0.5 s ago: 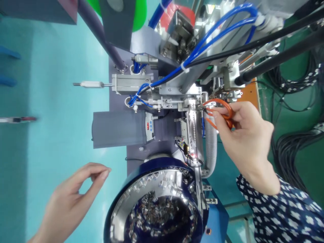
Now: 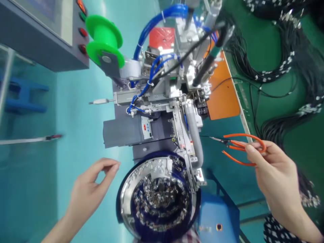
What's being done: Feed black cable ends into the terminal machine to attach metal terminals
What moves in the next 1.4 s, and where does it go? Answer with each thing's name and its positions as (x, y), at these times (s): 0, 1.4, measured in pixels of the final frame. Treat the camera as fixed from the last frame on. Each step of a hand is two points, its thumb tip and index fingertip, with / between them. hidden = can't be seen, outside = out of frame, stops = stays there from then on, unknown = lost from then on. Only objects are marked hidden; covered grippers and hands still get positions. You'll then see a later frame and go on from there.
left hand: (118, 167)/(117, 167) (149, 211)/(148, 207)

